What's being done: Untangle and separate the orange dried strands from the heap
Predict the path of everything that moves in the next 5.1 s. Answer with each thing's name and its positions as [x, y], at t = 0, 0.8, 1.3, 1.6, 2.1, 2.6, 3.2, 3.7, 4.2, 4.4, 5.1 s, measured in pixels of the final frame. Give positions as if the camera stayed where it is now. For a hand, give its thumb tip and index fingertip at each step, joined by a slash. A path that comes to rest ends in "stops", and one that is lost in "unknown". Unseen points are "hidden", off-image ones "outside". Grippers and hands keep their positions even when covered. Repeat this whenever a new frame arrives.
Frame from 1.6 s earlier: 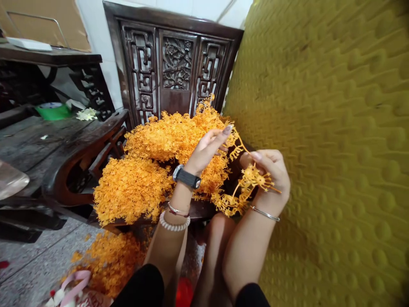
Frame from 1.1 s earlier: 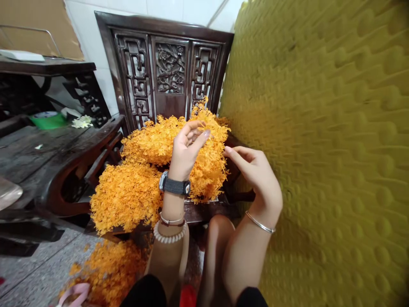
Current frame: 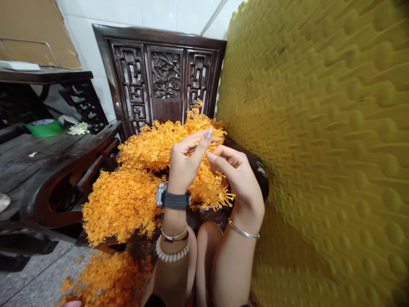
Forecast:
orange branching strand with florets: [214, 175] [226, 168] [240, 172] [221, 179] [220, 181] [251, 181] [245, 180] [235, 175] [232, 182] [226, 178] [223, 183]
left hand: [211, 135]/[221, 142] [223, 135]/[231, 138] [206, 139]/[207, 139] [217, 143]/[219, 145] [227, 155]/[219, 152] [252, 149]/[243, 159] [227, 142]/[226, 147] [228, 142]/[228, 147] [219, 141]/[219, 148] [225, 147]/[224, 156] [229, 159]/[224, 164]
right hand: [207, 152]/[215, 166] [231, 143]/[237, 162] [255, 140]/[249, 160] [233, 142]/[231, 156] [229, 143]/[229, 160] [276, 141]/[263, 165] [272, 137]/[262, 159] [273, 150]/[264, 138] [248, 162]/[265, 153] [240, 161]/[250, 161] [240, 152]/[251, 149]

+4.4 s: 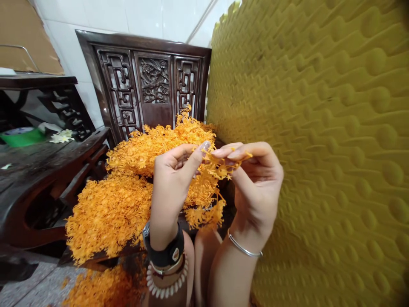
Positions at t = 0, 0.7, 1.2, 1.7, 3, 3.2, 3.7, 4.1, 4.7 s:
orange branching strand with florets: [214, 177] [212, 182] [238, 183] [232, 188] [270, 227] [245, 192] [232, 186] [224, 180] [207, 182]
small bunch of orange florets: [201, 153] [203, 159] [200, 136] [212, 142] [176, 141] [206, 144] [218, 157] [211, 155] [203, 154]
left hand: [211, 147]/[211, 156] [216, 159]/[212, 164] [198, 135]/[212, 140] [219, 147]/[220, 149] [179, 133]/[180, 141] [205, 139]/[207, 149] [224, 152]/[219, 164] [210, 141]/[213, 161] [210, 148]/[207, 155]
right hand: [226, 160]/[235, 159] [226, 152]/[236, 148] [255, 144]/[253, 143] [240, 162]/[245, 153] [336, 183]/[315, 219] [274, 152]/[262, 163] [254, 155]/[263, 151] [241, 152]/[251, 149] [225, 150]/[234, 130]

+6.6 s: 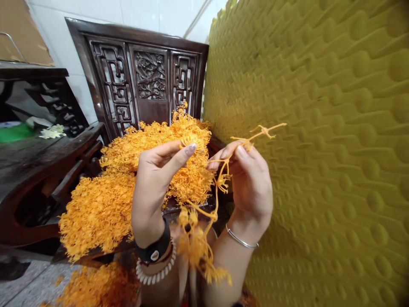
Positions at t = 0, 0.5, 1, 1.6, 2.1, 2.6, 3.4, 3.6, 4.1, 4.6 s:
orange branching strand with florets: [219, 186] [207, 168] [213, 163] [209, 162] [201, 158] [207, 163] [209, 164] [208, 163] [225, 170] [213, 162]
left hand: [195, 148]/[193, 154] [192, 143]/[189, 155] [179, 133]/[184, 147] [200, 143]/[194, 160] [191, 141]/[186, 157] [193, 133]/[194, 150] [193, 143]/[194, 147] [192, 143]/[194, 149] [180, 138]/[185, 142] [174, 131]/[185, 143]
right hand: [236, 147]/[224, 158] [216, 147]/[220, 142] [213, 148]/[217, 135] [207, 152]/[200, 134] [195, 151]/[197, 157] [213, 149]/[218, 171] [238, 142]/[227, 151] [245, 140]/[231, 153] [270, 136]/[253, 151] [258, 135]/[238, 151]

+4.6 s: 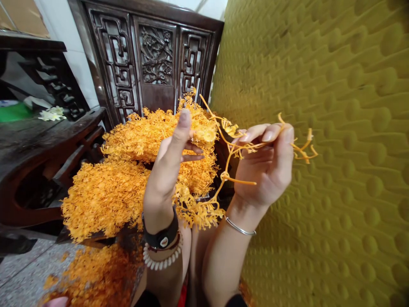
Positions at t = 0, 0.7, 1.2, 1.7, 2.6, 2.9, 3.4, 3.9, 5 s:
orange branching strand with florets: [230, 155] [232, 158] [252, 164] [295, 182] [248, 146] [239, 159] [220, 152] [215, 143] [225, 157]
small bunch of orange florets: [199, 132] [197, 129] [205, 126] [178, 128] [218, 150] [219, 143] [213, 137] [204, 124] [171, 122]
left hand: [188, 116]/[198, 132] [202, 126]/[195, 149] [214, 120]/[210, 141] [167, 119]/[177, 126] [231, 145]/[224, 159] [225, 143]/[228, 144] [219, 131]/[219, 135] [205, 123]/[205, 128] [162, 118]/[169, 121]
right hand: [293, 126]/[263, 143] [290, 128]/[270, 141] [360, 142]/[320, 165] outside/[394, 173] [263, 146]/[272, 153] [280, 132]/[273, 138] [249, 146]/[234, 161] [205, 139]/[209, 123] [247, 133]/[236, 158]

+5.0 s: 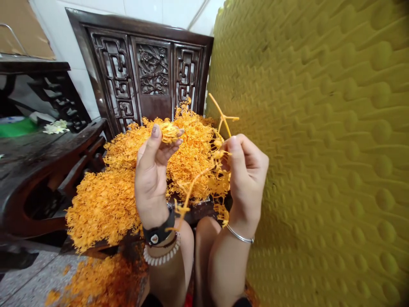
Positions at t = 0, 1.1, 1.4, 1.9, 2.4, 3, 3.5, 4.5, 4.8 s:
orange branching strand with florets: [216, 160] [200, 186] [200, 179] [206, 185] [209, 186] [243, 190] [276, 186] [233, 156] [225, 156]
small bunch of orange florets: [167, 132] [168, 131] [192, 142] [208, 152] [200, 151] [219, 159] [232, 178] [209, 153] [211, 150]
left hand: [159, 129]/[166, 131] [177, 132]/[174, 132] [199, 145]/[194, 145] [217, 164]/[210, 157] [218, 173]/[203, 156] [225, 168]/[224, 165] [240, 164]/[238, 178] [225, 150]/[215, 165] [219, 147]/[212, 159]
right hand: [232, 140]/[225, 161] [199, 156]/[215, 177] [202, 148]/[212, 170] [219, 142]/[229, 164] [212, 146]/[222, 169] [245, 141]/[252, 173] [267, 132]/[246, 147] [241, 139]/[247, 148] [223, 143]/[234, 144]

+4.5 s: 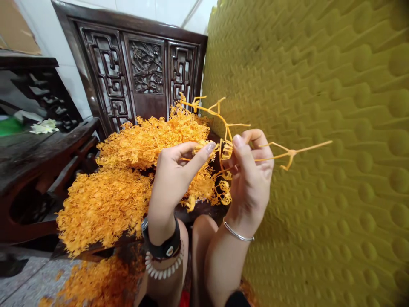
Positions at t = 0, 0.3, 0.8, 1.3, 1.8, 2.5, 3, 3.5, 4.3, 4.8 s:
orange branching strand with florets: [227, 153] [219, 154] [220, 154] [254, 195] [261, 197] [255, 175] [227, 157] [188, 151] [195, 161] [192, 167]
small bunch of orange florets: [203, 151] [205, 148] [202, 147] [245, 191] [226, 198] [202, 203] [203, 182] [176, 148] [181, 153] [171, 139]
left hand: [219, 148]/[209, 163] [213, 145]/[206, 157] [224, 155]/[206, 161] [257, 209]/[250, 206] [242, 214]/[218, 216] [196, 220]/[203, 212] [205, 193]/[210, 189] [182, 153]/[176, 163] [165, 141]/[180, 153] [165, 133]/[176, 131]
right hand: [234, 137]/[240, 145] [217, 141]/[228, 142] [214, 142]/[226, 144] [321, 139]/[313, 147] [307, 146]/[315, 161] [295, 133]/[287, 141] [261, 132]/[231, 125] [196, 162]/[196, 165] [217, 166]/[214, 157] [195, 160]/[187, 130]

